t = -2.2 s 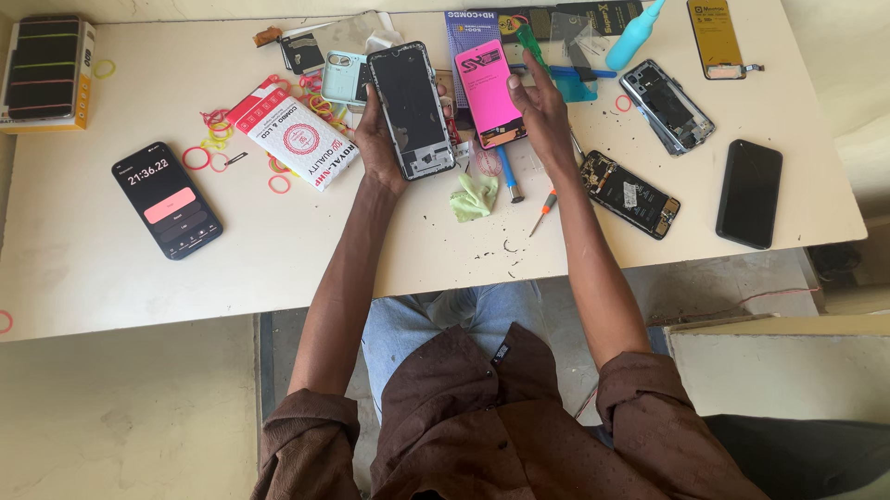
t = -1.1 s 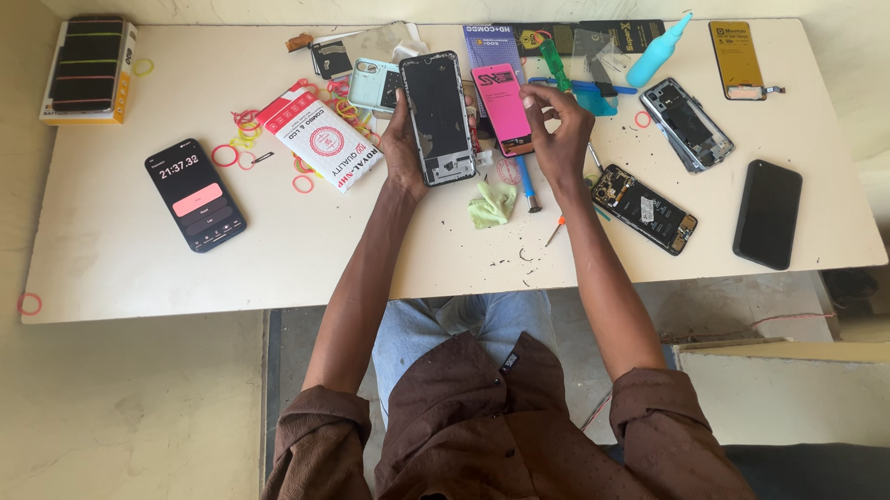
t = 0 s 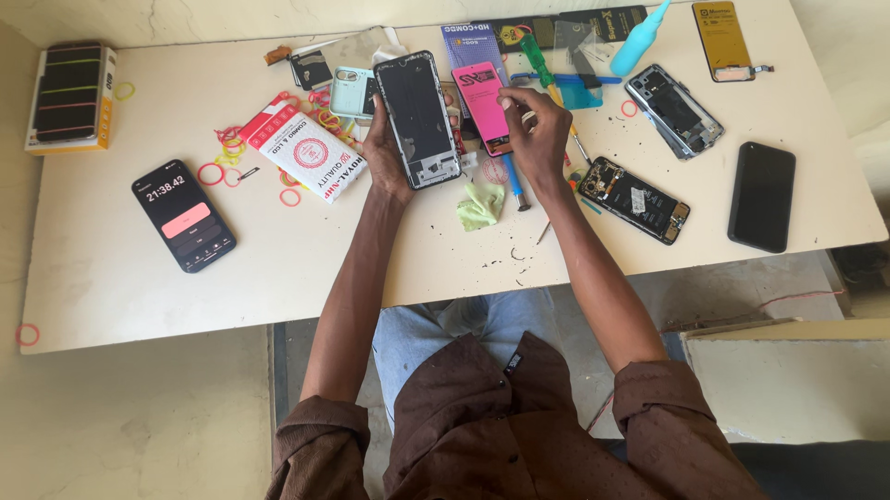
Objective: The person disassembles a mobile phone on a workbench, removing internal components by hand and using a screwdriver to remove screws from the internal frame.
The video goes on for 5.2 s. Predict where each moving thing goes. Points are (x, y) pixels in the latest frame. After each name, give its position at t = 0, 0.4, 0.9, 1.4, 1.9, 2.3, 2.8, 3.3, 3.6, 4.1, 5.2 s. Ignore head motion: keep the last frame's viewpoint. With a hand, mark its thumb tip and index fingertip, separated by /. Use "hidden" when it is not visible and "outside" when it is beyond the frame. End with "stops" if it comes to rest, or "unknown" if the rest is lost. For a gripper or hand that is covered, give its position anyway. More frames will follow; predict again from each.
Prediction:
replacement screen with pink backing: (485, 108) (485, 108) (485, 108) (484, 105) (486, 105) (489, 110) (500, 89) (508, 85) (515, 76) (506, 80) (526, 67)
left hand: (371, 96)/(431, 86) (367, 96)/(423, 85) (368, 95)/(431, 87) (366, 94)/(437, 89) (368, 93)/(427, 73) (371, 92)/(427, 74) (369, 91)/(424, 74) (366, 93)/(425, 76) (364, 94)/(425, 76) (363, 92)/(421, 77) (353, 90)/(413, 75)
right hand: (505, 100)/(500, 91) (505, 106)/(499, 94) (503, 113)/(502, 95) (469, 139)/(505, 93) (475, 146)/(503, 82) (495, 111)/(511, 78) (516, 103)/(514, 81) (555, 72)/(503, 60) (551, 81)/(507, 56) (536, 109)/(490, 61) (530, 97)/(519, 47)

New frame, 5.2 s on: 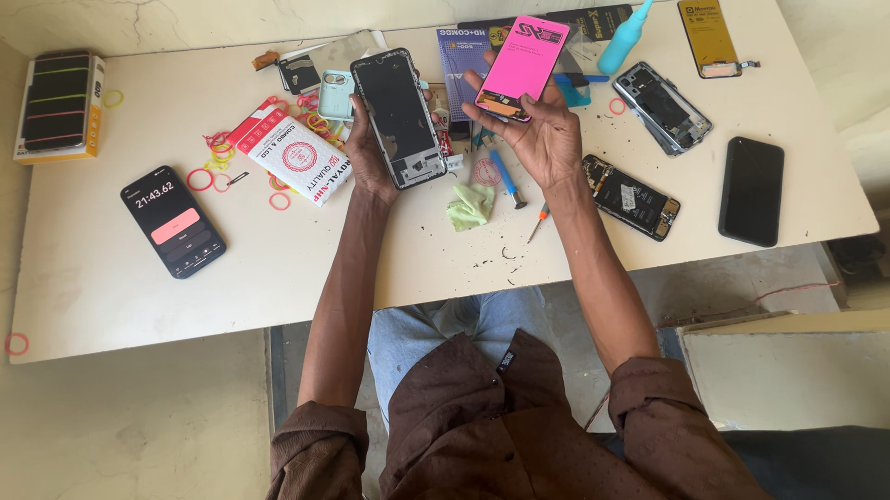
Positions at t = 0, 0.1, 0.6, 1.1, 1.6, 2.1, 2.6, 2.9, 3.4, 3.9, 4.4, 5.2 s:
phone chassis with exposed battery: (398, 118) (400, 118) (402, 119) (405, 120) (408, 118) (409, 123) (420, 133) (430, 156) (448, 213) (445, 124) (407, 118) (410, 123)
replacement screen with pink backing: (521, 69) (523, 69) (520, 66) (524, 65) (527, 67) (530, 68) (528, 70) (528, 66) (535, 62) (530, 64) (530, 63) (458, 104)
left hand: (349, 96)/(408, 79) (351, 95)/(408, 79) (353, 96)/(410, 80) (357, 97)/(414, 83) (359, 99)/(415, 83) (361, 107)/(418, 84) (366, 106)/(435, 95) (383, 129)/(457, 111) (393, 218)/(492, 150) (372, 99)/(455, 78) (364, 104)/(400, 74) (382, 124)/(407, 92)
right hand: (526, 99)/(515, 49) (520, 104)/(509, 49) (522, 100)/(509, 49) (517, 107)/(515, 45) (561, 69)/(514, 40) (555, 82)/(537, 44) (560, 74)/(515, 60) (558, 69)/(517, 57) (569, 64)/(526, 48) (564, 74)/(521, 66) (525, 89)/(542, 39) (447, 143)/(466, 78)

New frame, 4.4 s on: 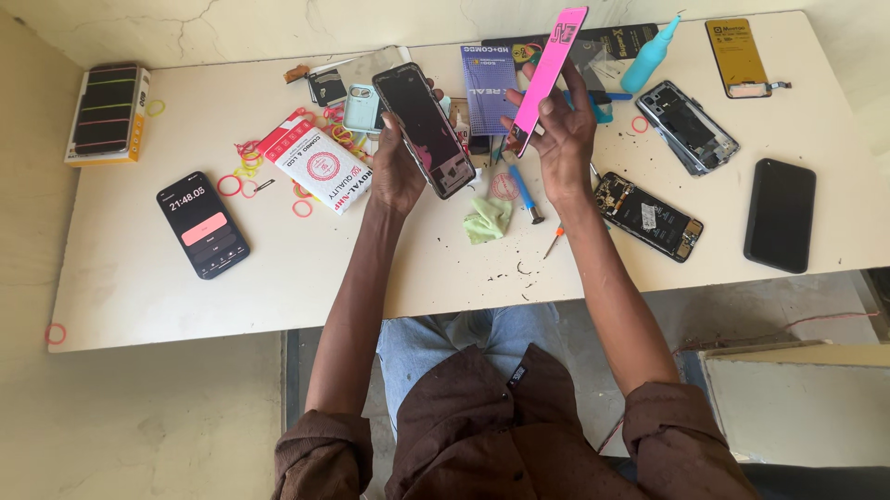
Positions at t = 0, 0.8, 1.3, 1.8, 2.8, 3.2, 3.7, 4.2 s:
phone chassis with exposed battery: (426, 131) (429, 135) (430, 136) (432, 137) (433, 134) (435, 138) (441, 140) (443, 140)
replacement screen with pink backing: (548, 81) (476, 118) (471, 122) (471, 119) (455, 128) (453, 132) (450, 137) (447, 137)
left hand: (386, 116)/(421, 88) (402, 135)/(427, 105) (408, 136)/(429, 103) (415, 141)/(426, 96) (424, 135)/(438, 101) stops
right hand: (542, 105)/(559, 58) (464, 155)/(485, 93) (459, 156)/(479, 100) (459, 158)/(480, 100) (449, 164)/(463, 108) (448, 167)/(461, 113) (445, 168)/(459, 113) (443, 170)/(454, 115)

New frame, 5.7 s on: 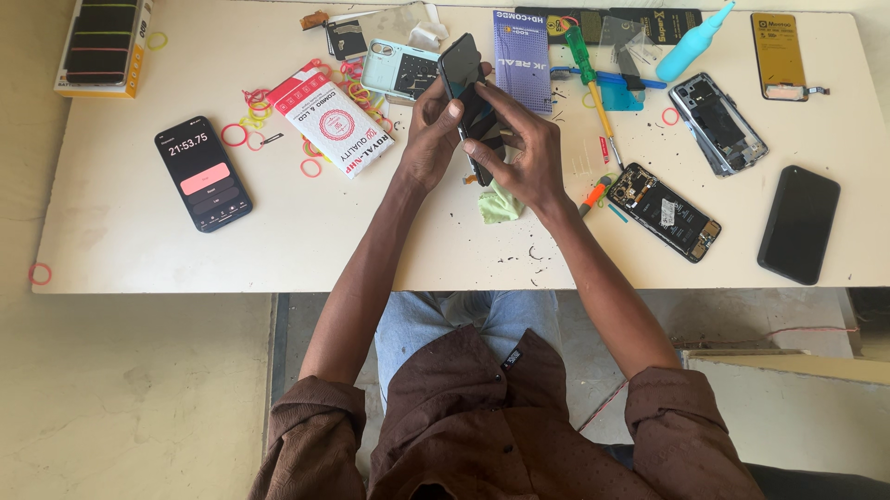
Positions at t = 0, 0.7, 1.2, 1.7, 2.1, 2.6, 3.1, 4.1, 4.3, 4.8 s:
phone chassis with exposed battery: (470, 111) (471, 112) (471, 110) (467, 107) (446, 93) (445, 94) (459, 74) (483, 111) (488, 112) (500, 108)
replacement screen with pink backing: (473, 108) (472, 110) (473, 107) (469, 104) (446, 91) (446, 92) (459, 73) (483, 112) (488, 116) (498, 116)
left hand: (456, 109)/(474, 64) (459, 110)/(478, 70) (457, 110)/(476, 67) (444, 93)/(471, 64) (400, 67)/(437, 45) (401, 62)/(450, 44) (455, 80)/(453, 54) (476, 86)/(475, 77) (484, 101)/(482, 84) (492, 103)/(493, 82)
right hand: (465, 143)/(482, 85) (464, 145)/(480, 88) (461, 149)/(479, 88) (466, 137)/(479, 82) (461, 171)/(464, 113) (473, 146)/(464, 135) (485, 135)/(470, 132) (492, 126)/(506, 114) (504, 115)/(522, 80) (517, 110)/(529, 96)

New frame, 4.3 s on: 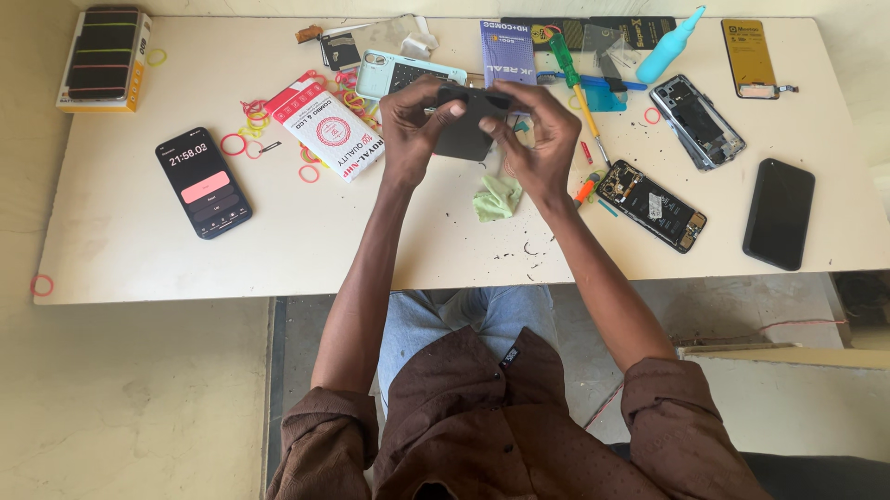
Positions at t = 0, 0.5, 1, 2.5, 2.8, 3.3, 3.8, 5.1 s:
phone chassis with exposed battery: (469, 121) (479, 117) (483, 114) (464, 70) (465, 68) (467, 65) (447, 67) (439, 70)
replacement screen with pink backing: (469, 125) (478, 124) (481, 120) (464, 70) (465, 68) (467, 62) hidden hidden
left hand: (464, 111)/(462, 95) (471, 112)/(471, 93) (476, 108)/(477, 91) (456, 115)/(447, 77) (461, 120)/(451, 76) (464, 119)/(453, 75) (452, 100)/(442, 49) (451, 100)/(435, 56)
right hand: (484, 123)/(498, 90) (495, 118)/(506, 104) (489, 112)/(500, 97) (480, 120)/(484, 110) (481, 113)/(482, 98) (480, 119)/(484, 93) (466, 112)/(470, 89) (474, 131)/(471, 117)

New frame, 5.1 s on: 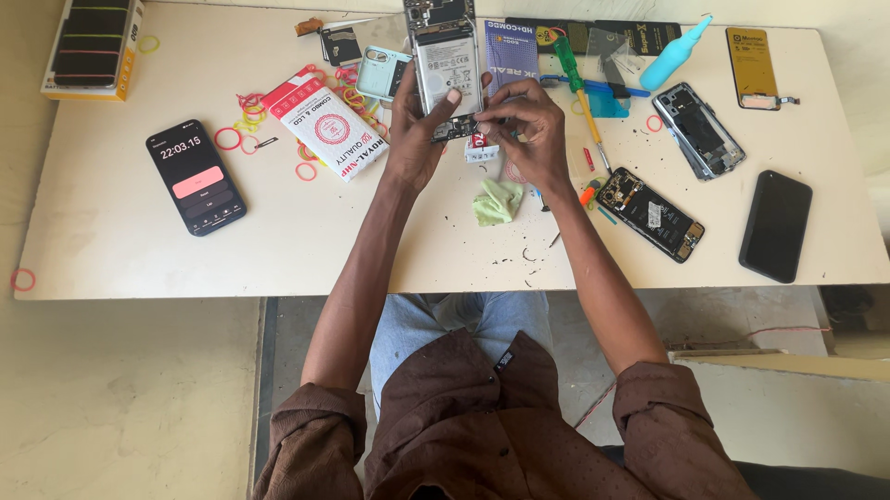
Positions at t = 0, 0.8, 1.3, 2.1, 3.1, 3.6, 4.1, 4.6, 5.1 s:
phone chassis with exposed battery: (448, 64) (456, 68) (464, 73) (454, 72) (459, 55) (450, 54) (457, 60) (469, 64) (474, 67)
left hand: (459, 96)/(445, 49) (460, 114)/(443, 53) (460, 132)/(444, 54) (470, 137)/(433, 52) (476, 139)/(432, 52) (479, 131)/(439, 52) (462, 133)/(436, 52) (470, 133)/(448, 50) (471, 138)/(455, 54)
right hand: (481, 128)/(479, 114) (478, 131)/(480, 115) (480, 134)/(482, 122) (484, 131)/(478, 119) (481, 132)/(491, 110) (480, 132)/(496, 109) (483, 132)/(483, 114) (488, 132)/(488, 117) (489, 137)/(489, 122)

